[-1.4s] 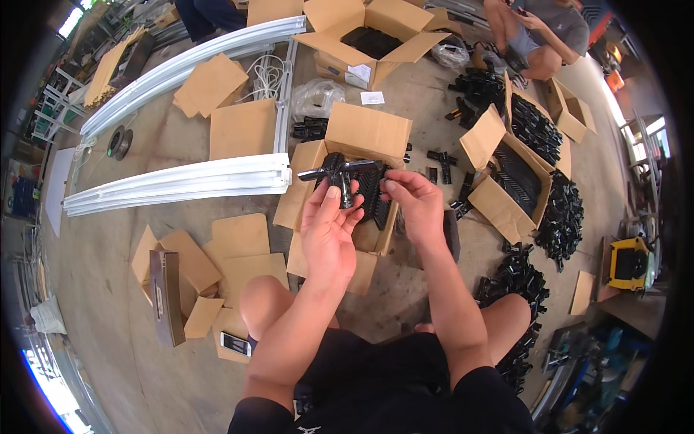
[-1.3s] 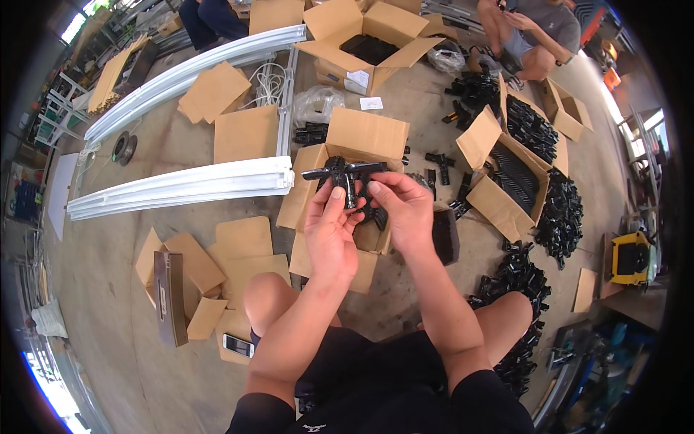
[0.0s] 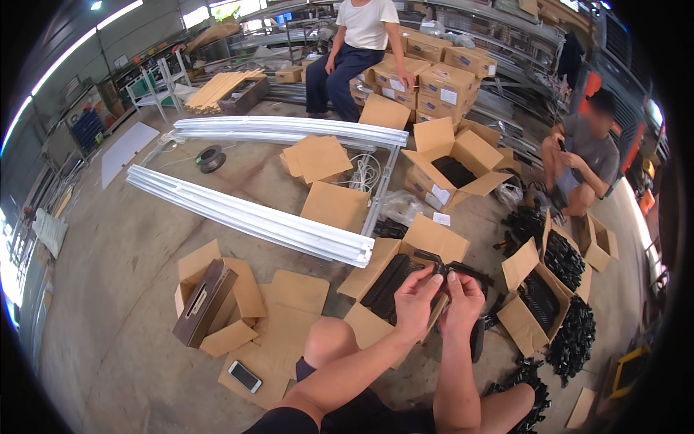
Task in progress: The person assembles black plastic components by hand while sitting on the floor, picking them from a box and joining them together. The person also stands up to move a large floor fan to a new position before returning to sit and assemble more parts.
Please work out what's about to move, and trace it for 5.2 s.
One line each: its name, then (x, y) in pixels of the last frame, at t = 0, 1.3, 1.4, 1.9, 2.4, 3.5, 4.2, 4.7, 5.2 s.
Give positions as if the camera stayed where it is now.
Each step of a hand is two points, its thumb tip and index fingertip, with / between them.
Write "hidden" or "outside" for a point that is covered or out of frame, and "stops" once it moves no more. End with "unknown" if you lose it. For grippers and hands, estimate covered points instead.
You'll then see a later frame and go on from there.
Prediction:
black plastic pipe joint assembly: (446, 270) (456, 268) (459, 268) (458, 266) (458, 265) (457, 267) (474, 329) (462, 324) (459, 320)
left hand: (438, 279)/(437, 268) (448, 277)/(447, 267) (451, 278)/(450, 266) (450, 276)/(449, 266) (451, 276)/(450, 267) (451, 277)/(448, 266) (460, 314)/(472, 315) (458, 333)/(460, 321) (454, 326)/(453, 297)
right hand: (454, 275)/(453, 274) (465, 274)/(459, 275) (469, 274)/(463, 276) (467, 272)/(462, 276) (468, 271)/(462, 275) (469, 272)/(462, 277) (481, 334)/(480, 303) (467, 337)/(477, 308) (466, 333)/(472, 307)

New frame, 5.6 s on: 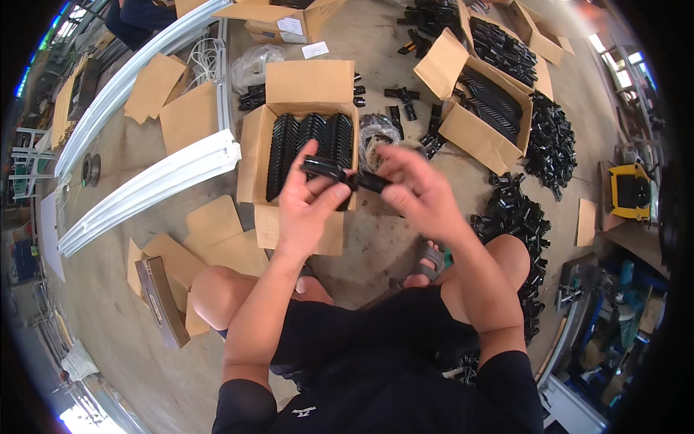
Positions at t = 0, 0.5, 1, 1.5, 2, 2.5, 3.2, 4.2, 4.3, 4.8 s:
black plastic pipe joint assembly: (347, 179) (298, 150) (343, 164) (344, 161) (521, 180) (617, 229) (386, 173) (331, 152) (323, 157) (312, 138)
left hand: (343, 187)/(315, 145) (272, 157)/(287, 131) (345, 177)/(343, 145) (350, 169)/(350, 143) (512, 202)/(503, 173) (586, 256)/(586, 237) (382, 192)/(378, 157) (318, 152)/(324, 134) (317, 159)/(319, 143) (306, 135)/(310, 128)
right hand: (386, 191)/(385, 153) (397, 146)/(401, 145) (399, 145)/(402, 147) (405, 150)/(404, 150) (420, 167)/(409, 167) (442, 151)/(436, 149) (406, 160)/(396, 167) (404, 166)/(406, 165) (397, 167)/(400, 165) (407, 154)/(412, 154)

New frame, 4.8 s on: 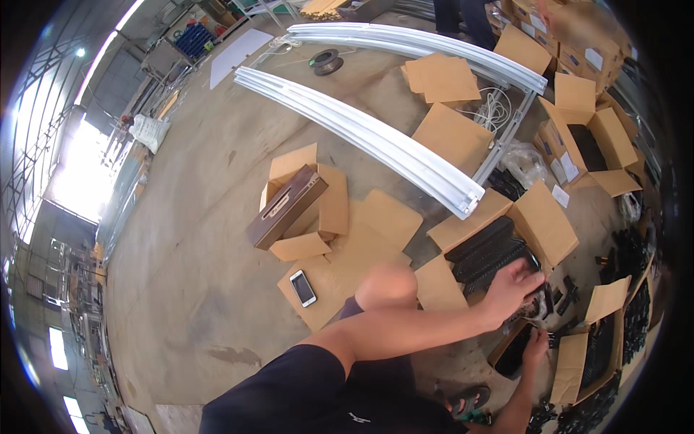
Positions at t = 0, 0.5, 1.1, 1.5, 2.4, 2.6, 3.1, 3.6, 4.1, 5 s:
black plastic pipe joint assembly: (538, 280) (533, 291) (535, 295) (539, 311) (521, 303) (521, 309) (529, 307) (536, 297) (530, 314) (538, 328)
black plastic joint half-shell: (556, 299) (556, 299) (556, 299) (556, 299) (556, 299) (556, 299) (560, 303) (564, 307) (536, 334) (541, 338)
left hand: (540, 276)/(541, 272) (540, 297)/(543, 284) (542, 298)/(542, 294) (533, 318)/(539, 298) (527, 277)/(530, 285) (528, 282)/(530, 290) (535, 297)/(533, 299) (543, 290)/(543, 297) (539, 309)/(535, 316) (540, 337)/(543, 333)
right hand: (535, 329)/(536, 332) (513, 336)/(514, 331) (521, 351)/(524, 342) (545, 338)/(550, 330) (534, 334)/(535, 337) (539, 338)/(540, 342) (546, 314)/(552, 315) (568, 303)/(569, 298) (533, 344)/(549, 321) (523, 355)/(550, 333)

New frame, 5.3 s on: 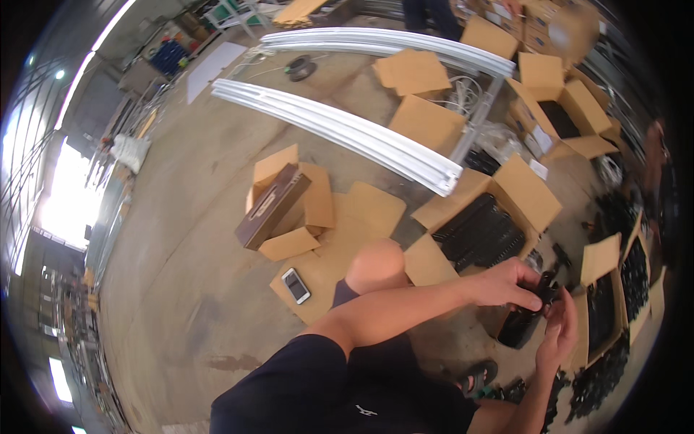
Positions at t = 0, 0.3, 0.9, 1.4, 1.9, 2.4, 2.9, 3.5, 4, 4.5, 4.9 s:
black plastic pipe joint assembly: (545, 293) (530, 304) (503, 354) (493, 361) (485, 367) (530, 317) (532, 309) (523, 304) (522, 303) (523, 304) (519, 264)
black plastic joint half-shell: (550, 298) (537, 305) (503, 351) (491, 360) (490, 360) (533, 311) (533, 304) (525, 298) (524, 297) (524, 298) (518, 252)
left hand: (538, 306)/(540, 305) (522, 319)/(530, 303) (499, 351)/(515, 352) (499, 355)/(523, 351) (495, 352)/(512, 365) (519, 323)/(530, 307) (519, 316)/(530, 301) (519, 313)/(530, 291) (520, 313)/(528, 296) (519, 314)/(525, 300) (522, 268)/(524, 257)
right hand: (555, 317)/(565, 289) (529, 315)/(543, 290) (513, 363)/(523, 318) (505, 377)/(513, 336) (495, 385)/(511, 347) (533, 321)/(547, 302) (528, 316)/(539, 298) (529, 306)/(536, 289) (528, 304)/(533, 290) (535, 301)/(534, 289) (528, 297)/(528, 301)

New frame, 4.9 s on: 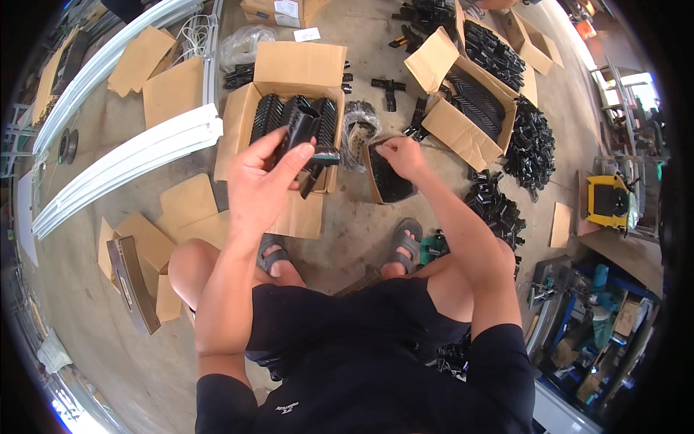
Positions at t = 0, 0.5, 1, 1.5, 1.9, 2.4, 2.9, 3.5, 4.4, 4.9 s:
black plastic pipe joint assembly: (305, 146) (288, 144) (315, 149) (329, 150) (347, 155) (351, 159) (338, 158) (340, 165) (349, 161) (326, 144)
black plastic joint half-shell: (298, 132) (290, 140) (318, 146) (332, 147) (334, 149) (337, 152) (340, 154) (344, 153) (348, 145) (321, 126)
left hand: (309, 149)/(307, 132) (298, 155)/(285, 131) (313, 165)/(302, 139) (326, 166)/(315, 145) (339, 174)/(332, 149) (340, 177)/(339, 153) (339, 167)/(328, 145) (345, 172)/(344, 153) (342, 164)/(333, 147) (316, 136)/(310, 129)
right hand: (379, 147)/(383, 149) (381, 172)/(381, 169) (380, 172)/(378, 168) (386, 133)/(383, 127) (363, 167)/(361, 154) (361, 174)/(353, 160) (393, 126)/(390, 122) (365, 151)/(351, 135) (366, 137)/(355, 128) (382, 142)/(371, 138)

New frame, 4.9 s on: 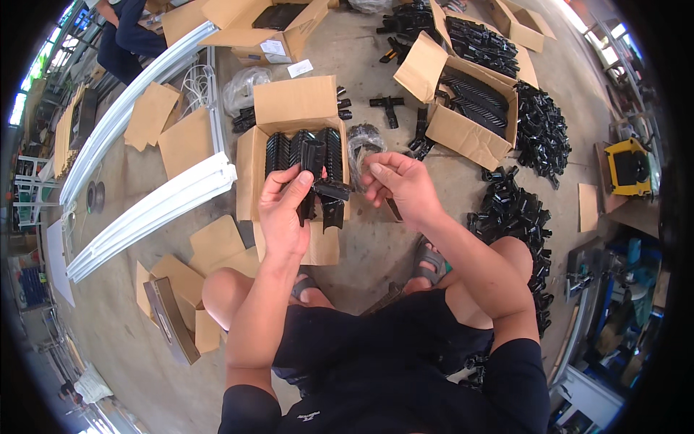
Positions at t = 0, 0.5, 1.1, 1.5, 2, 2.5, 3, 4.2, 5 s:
black plastic pipe joint assembly: (318, 179) (343, 184) (348, 186) (351, 189) (354, 191) (336, 182) (328, 181) (326, 176) (330, 181)
black plastic joint half-shell: (310, 164) (334, 169) (340, 171) (343, 174) (346, 177) (325, 166) (317, 163) (319, 163) (323, 168)
left hand: (307, 174)/(301, 168) (330, 188)/(322, 175) (336, 192)/(328, 176) (339, 196)/(331, 181) (342, 194)/(334, 189) (321, 183)/(315, 178) (312, 182)/(306, 174) (319, 184)/(305, 177) (325, 192)/(311, 182)
right hand: (374, 166)/(364, 164) (342, 167)/(343, 163) (350, 171)/(352, 168) (353, 173)/(355, 174) (352, 178)/(355, 169) (379, 146)/(364, 140) (369, 155)/(358, 149) (339, 175)/(336, 173) (345, 183)/(343, 177)

